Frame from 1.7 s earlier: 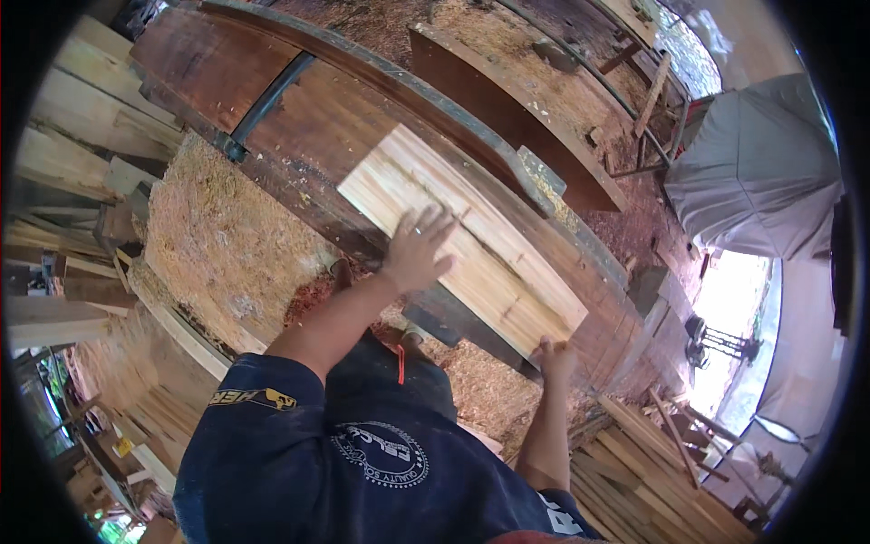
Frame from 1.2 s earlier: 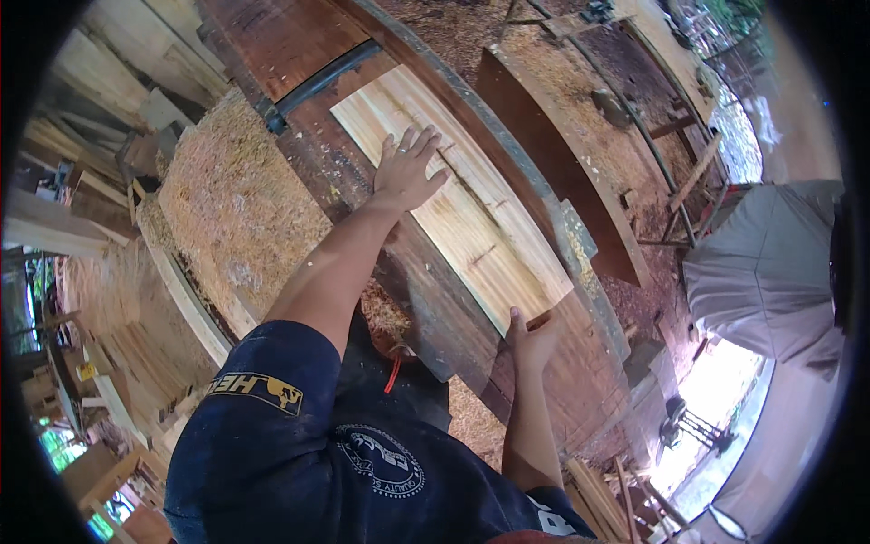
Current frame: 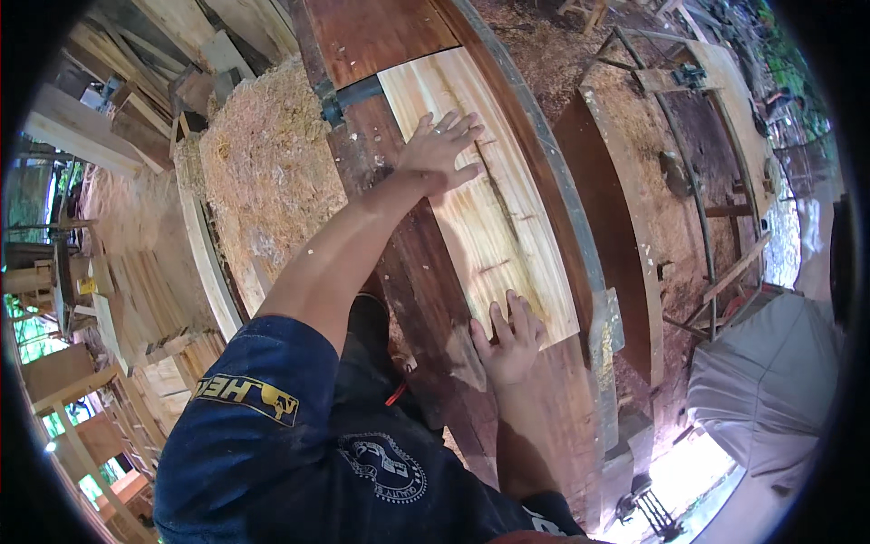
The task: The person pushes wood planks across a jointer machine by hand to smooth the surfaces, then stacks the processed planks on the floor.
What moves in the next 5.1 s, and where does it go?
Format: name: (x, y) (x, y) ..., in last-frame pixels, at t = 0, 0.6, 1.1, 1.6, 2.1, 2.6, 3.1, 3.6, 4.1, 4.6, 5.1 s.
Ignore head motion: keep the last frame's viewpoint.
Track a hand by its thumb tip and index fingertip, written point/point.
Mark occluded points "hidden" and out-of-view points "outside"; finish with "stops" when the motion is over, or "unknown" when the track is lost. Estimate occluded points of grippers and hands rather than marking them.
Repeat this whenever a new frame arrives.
pale wood plank with dark streak: (487, 188) (474, 163) (465, 144) (458, 118) (440, 87) (422, 58) (411, 41) (409, 33) (409, 26) (407, 21) (401, 10)
left hand: (478, 161)/(480, 118) (471, 140)/(471, 101) (462, 115)/(460, 79) (452, 90)/(450, 59) (439, 63)/(437, 35) (416, 36)/(418, 15) (407, 11)/outside outside outside outside outside
right hand: (479, 318)/(496, 301) (471, 295)/(489, 276) (463, 264)/(480, 247) (460, 231)/(472, 216) (448, 189)/(458, 177) (436, 143)/(437, 129) (420, 101)/(423, 83) (408, 85)/(416, 71) (401, 67)/(410, 54) (396, 57)/(405, 45) (390, 37)/(399, 26)

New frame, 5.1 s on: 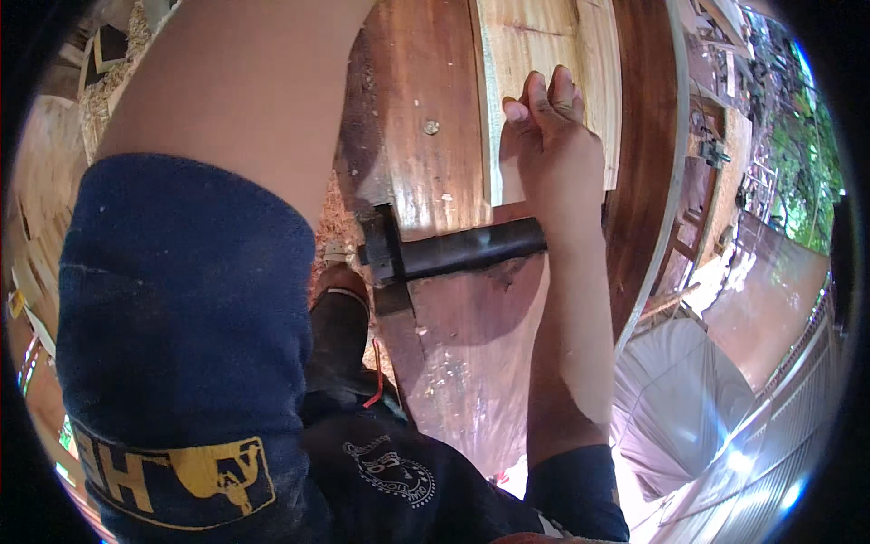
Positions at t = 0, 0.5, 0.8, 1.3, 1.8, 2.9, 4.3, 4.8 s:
pale wood plank with dark streak: (546, 34) outside outside (516, 16) (566, 8) (392, 153) (289, 461) (282, 464)
left hand: outside (293, 77)/(306, 55) (434, 171)/(434, 155) (435, 190)/(435, 176) (282, 134)/(292, 126) (262, 147)/(320, 144) (234, 493)/(248, 487) (264, 504)/(272, 491)
right hand: (518, 109)/(536, 83) (518, 96)/(525, 68) (561, 109)/(570, 82) (515, 123)/(564, 81) (499, 118)/(568, 49) (419, 462)/(432, 425) outside/(308, 541) (302, 537)/(294, 533)

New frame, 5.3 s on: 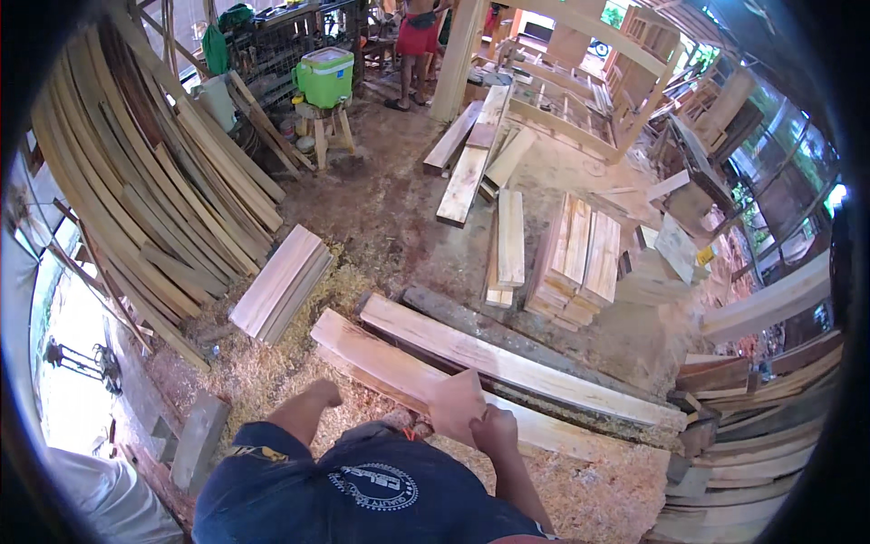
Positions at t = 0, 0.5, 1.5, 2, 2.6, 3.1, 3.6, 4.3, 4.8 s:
pale wood plank with dark streak: (458, 405) (456, 400) (350, 306) (306, 317) (310, 307) (300, 286) stops
left hand: (345, 396)/(335, 392) (379, 411)/(374, 409) (273, 375)/(279, 376) (252, 330)/(261, 334) (237, 312)/(243, 319) (255, 360)/(256, 359) (253, 314)/(259, 305) (276, 281)/(273, 279) (375, 219)/(377, 222)
right hand: (472, 414)/(484, 413) (475, 412)/(481, 409) (326, 284)/(335, 284) (251, 337)/(250, 343) (330, 397)/(337, 403) (298, 352)/(306, 359) (196, 292)/(208, 276) (397, 379)/(408, 381) (371, 262)/(368, 267)

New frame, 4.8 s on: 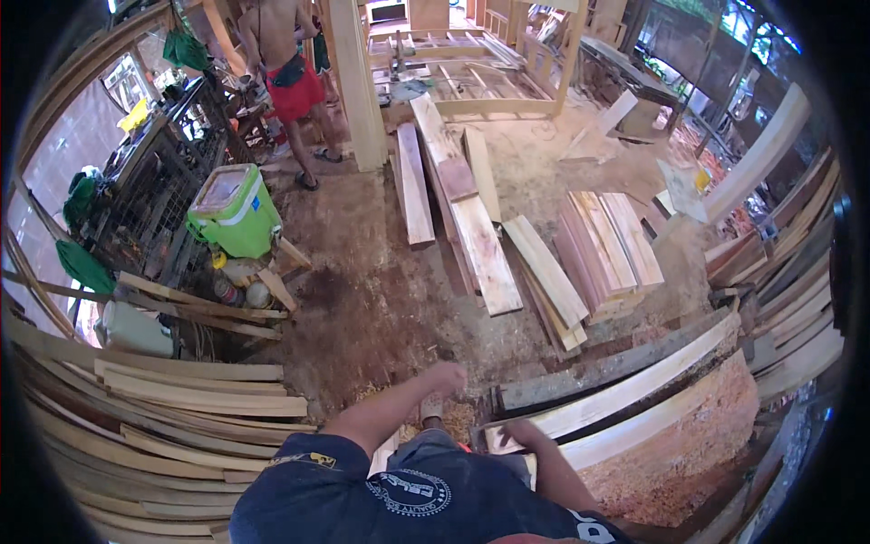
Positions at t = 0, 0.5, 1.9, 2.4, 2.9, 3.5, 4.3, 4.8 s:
left hand: (462, 382)/(462, 380) (399, 380)/(397, 375) (433, 288)/(431, 291) (444, 305)/(440, 304) (532, 288)/(526, 292) (501, 297)/(496, 302) (504, 317)/(501, 322) (515, 314)/(509, 319)
right hand: (500, 430)/(494, 432) (540, 443)/(535, 446) (529, 368)/(531, 377) (555, 367)/(556, 369) (622, 319)/(619, 322) (645, 293)/(644, 302) (636, 285)/(654, 278) (641, 275)/(661, 265)

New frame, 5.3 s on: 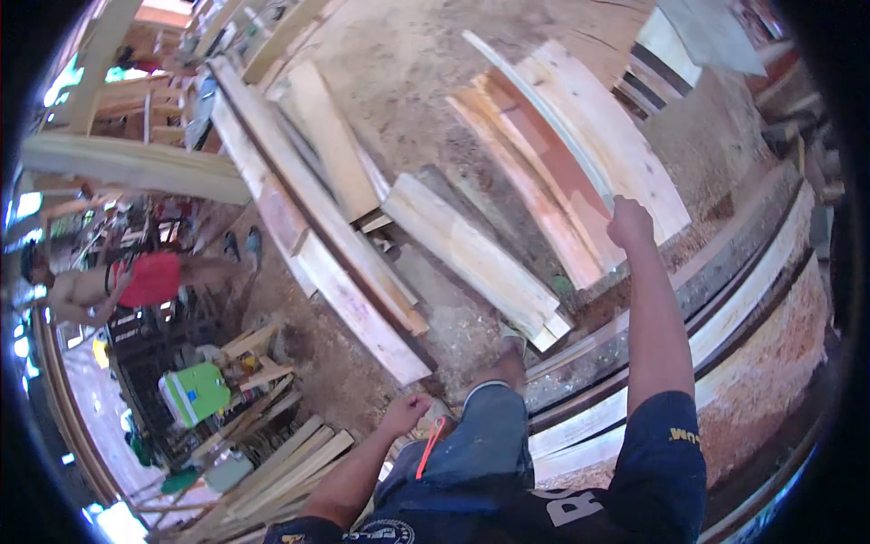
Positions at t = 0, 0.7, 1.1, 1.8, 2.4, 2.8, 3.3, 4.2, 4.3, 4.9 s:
pale wood plank with small knots: (546, 125) (395, 406) (341, 492) (379, 526) outside (426, 526) outside outside outside outside
left hand: (426, 401)/(426, 401) (405, 404)/(419, 402) (362, 453)/(361, 455) outside outside (465, 528)/(464, 519) (444, 543)/(444, 539) outside outside outside
right hand: (618, 217)/(621, 207) (489, 435)/(512, 421) (372, 501)/(373, 479) (303, 473)/(309, 466) outside/(343, 542) (368, 537)/(366, 531) outside/(352, 543) outside outside outside

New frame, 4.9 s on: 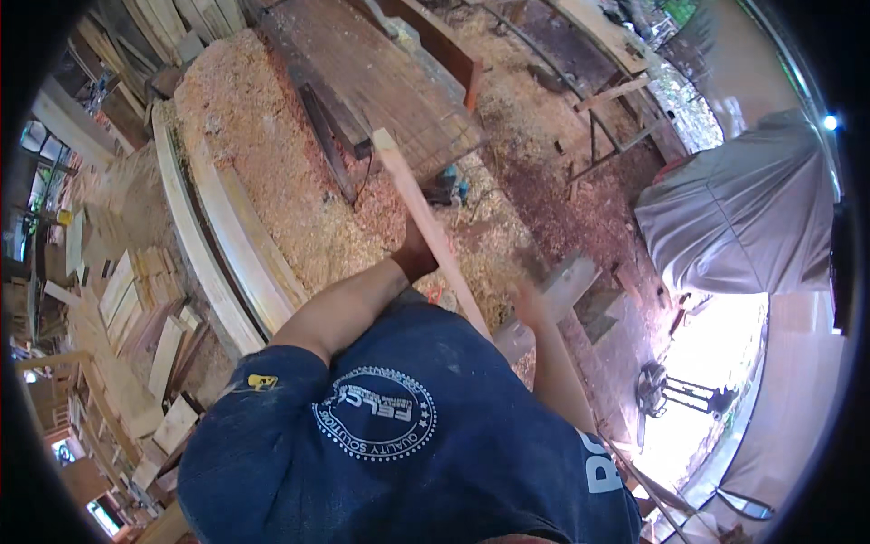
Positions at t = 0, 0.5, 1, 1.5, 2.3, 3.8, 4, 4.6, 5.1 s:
pale wood plank with small knots: (432, 238) (401, 206) (376, 148) (351, 104) (344, 54) (310, 20) (307, 18) (297, 9) (290, 2)
left hand: (417, 206)/(440, 215) (382, 168)/(401, 175) (343, 117)/(368, 131) (336, 112)/(332, 97) (337, 40)/(333, 34) (303, 8)/(303, 7) (299, 7)/(300, 5) outside outside
right hand: (502, 292)/(504, 283) (492, 301)/(482, 334) (438, 232)/(457, 248) (396, 170)/(403, 157) (364, 84)/(375, 69) (317, 33)/(326, 23) (311, 29)/(320, 20) (298, 16)/(307, 9) (289, 7)/outside

